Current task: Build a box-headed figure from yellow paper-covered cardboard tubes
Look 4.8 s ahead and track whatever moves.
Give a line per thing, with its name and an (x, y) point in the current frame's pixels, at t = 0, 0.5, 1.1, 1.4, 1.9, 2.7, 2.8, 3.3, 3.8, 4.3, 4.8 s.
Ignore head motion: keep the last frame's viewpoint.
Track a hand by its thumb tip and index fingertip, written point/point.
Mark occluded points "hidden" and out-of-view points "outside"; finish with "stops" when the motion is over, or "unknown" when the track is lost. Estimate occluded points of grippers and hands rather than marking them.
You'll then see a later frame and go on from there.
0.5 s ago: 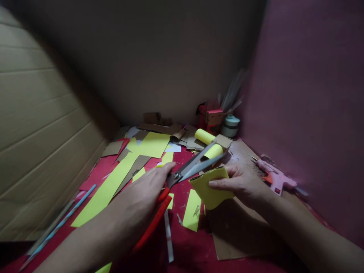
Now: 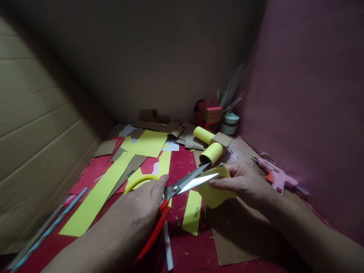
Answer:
scissors with red and yellow handles: (168, 193) (169, 193) (171, 195) (170, 197) (170, 198) (171, 199) (173, 199) (173, 200) (166, 184) (170, 183) (168, 186)
short yellow paper-covered cardboard tube: (215, 188) (216, 188) (215, 191) (215, 193) (214, 192) (212, 196) (212, 196) (212, 197) (210, 190) (207, 207) (202, 212)
left hand: (154, 201)/(168, 188) (153, 207)/(168, 180) (156, 207)/(169, 187) (153, 208)/(167, 190) (153, 211)/(166, 196) (155, 220)/(166, 206) (158, 221)/(168, 205) (155, 219)/(162, 207) (169, 195)/(175, 185) (195, 205)/(182, 175) (192, 203)/(183, 178)
right hand: (210, 186)/(203, 178) (211, 189)/(203, 178) (210, 187)/(203, 180) (211, 189)/(203, 182) (209, 189)/(201, 182) (208, 192)/(200, 184) (208, 193)/(200, 183) (207, 192)/(199, 184) (207, 186)/(199, 181) (202, 204)/(189, 196) (202, 208)/(189, 202)

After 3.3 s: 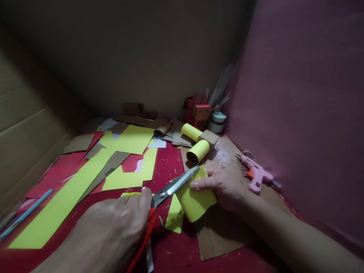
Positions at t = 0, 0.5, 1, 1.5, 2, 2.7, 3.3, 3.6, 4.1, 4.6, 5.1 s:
scissors with red and yellow handles: (156, 199) (150, 183) (155, 181) (153, 183) (154, 184) (151, 187) (145, 180) (152, 194) (153, 187) (145, 176) (120, 168)
short yellow paper-covered cardboard tube: (196, 195) (194, 188) (191, 205) (185, 211) (187, 210) (185, 208) (186, 202) (183, 206) (193, 190) stops
left hand: (134, 222)/(143, 209) (150, 195)/(158, 185) (177, 204)/(166, 173) (175, 202)/(167, 176) (174, 204)/(165, 176) (173, 206)/(165, 177) (167, 193)/(162, 179) (171, 194)/(172, 211) (157, 202)/(162, 169) (135, 190)/(145, 161) (140, 176)/(137, 159)
right hand: (191, 190)/(184, 182) (191, 184)/(184, 179) (186, 203)/(173, 195) (185, 206)/(172, 201) (184, 206)/(172, 204) (185, 211)/(173, 206) (195, 200)/(174, 195) (193, 206)/(171, 198) (190, 185)/(183, 185) (191, 185)/(185, 185) (197, 191)/(184, 181)

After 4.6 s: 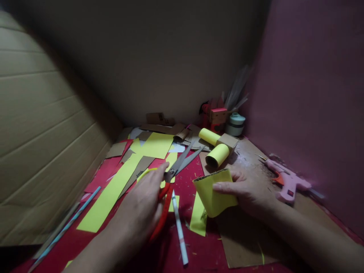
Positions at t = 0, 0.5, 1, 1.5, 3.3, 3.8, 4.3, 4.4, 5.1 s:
scissors with red and yellow handles: (169, 177) (149, 169) (145, 171) stops
short yellow paper-covered cardboard tube: (216, 193) (216, 193) (216, 180) (221, 176) (195, 174) (192, 172) (193, 170) (195, 172) (195, 173)
cardboard box with two yellow tubes attached: (220, 143) (220, 143) (220, 143) (220, 143) (220, 143) (220, 141) (227, 145) (226, 146) (222, 157)
left hand: (164, 189)/(169, 163) (167, 177)/(163, 162) (204, 186)/(211, 182) (218, 190)/(225, 177) (200, 188)/(200, 166) (202, 185)/(199, 165) (203, 186)/(199, 164) (205, 188)/(199, 166) (203, 193)/(200, 170)
right hand: (214, 187)/(208, 186) (221, 192)/(207, 183) (214, 211)/(201, 156) (206, 190)/(209, 156) (219, 136)/(227, 133) (216, 138)/(222, 136) (226, 151)/(227, 126) (225, 154)/(226, 127) (224, 161)/(222, 136)

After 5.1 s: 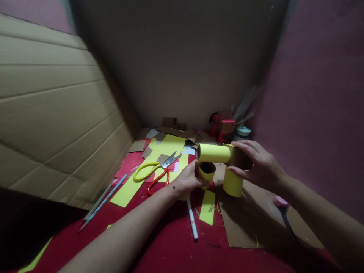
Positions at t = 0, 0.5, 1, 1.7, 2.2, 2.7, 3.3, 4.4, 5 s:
cardboard box with two yellow tubes attached: (231, 159) (237, 154) (241, 153) (247, 153) (247, 152) (246, 153) (247, 153) (245, 156) (243, 158)
left hand: (213, 187)/(211, 169) (208, 182)/(207, 152) (204, 178)/(212, 155) (212, 180)/(194, 152) (213, 184)/(223, 169) (213, 175)/(212, 172) (208, 174)/(196, 144) (214, 171)/(198, 149) (215, 180)/(205, 159)
right hand: (231, 164)/(231, 144) (236, 161)/(239, 141) (239, 159)/(244, 140) (243, 160)/(250, 140) (243, 160)/(250, 141) (243, 160)/(250, 141) (242, 161)/(251, 142) (241, 163)/(249, 144) (240, 165)/(246, 146)

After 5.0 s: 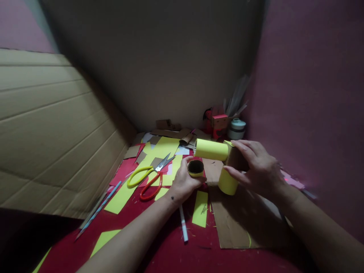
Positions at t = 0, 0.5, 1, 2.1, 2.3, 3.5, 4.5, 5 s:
short yellow paper-covered cardboard tube: (196, 169) (197, 171) (196, 175) (211, 164) stops
cardboard box with two yellow tubes attached: (228, 156) (215, 158) (213, 159) (233, 151) (231, 154) (221, 153) (230, 157) (232, 155)
left hand: (206, 180)/(195, 159) (208, 181)/(204, 164) (206, 180)/(205, 166) (220, 170)/(218, 161) (218, 171)/(219, 159) stops
right hand: (228, 163)/(231, 143) (220, 163)/(213, 147) (219, 166)/(211, 149) (236, 160)/(234, 142) (235, 162)/(233, 146) (216, 164)/(216, 152) (219, 149)/(216, 127) (239, 167)/(235, 142)

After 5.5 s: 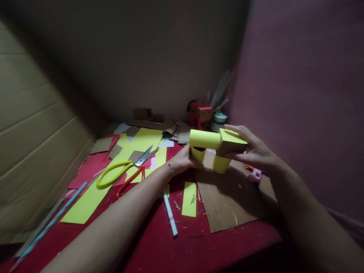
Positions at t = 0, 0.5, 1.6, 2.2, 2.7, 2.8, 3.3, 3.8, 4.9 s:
cardboard box with two yellow tubes attached: (220, 143) (220, 143) (218, 143) (218, 143) (217, 144) (217, 143) (218, 143) (220, 140) (215, 135)
right hand: (226, 154)/(224, 128) (226, 156)/(229, 120) (225, 156)/(234, 122) (225, 156)/(231, 122) (225, 156)/(231, 124) (225, 156)/(231, 124) (225, 157)/(231, 124) (226, 154)/(233, 123) (221, 146)/(226, 120)

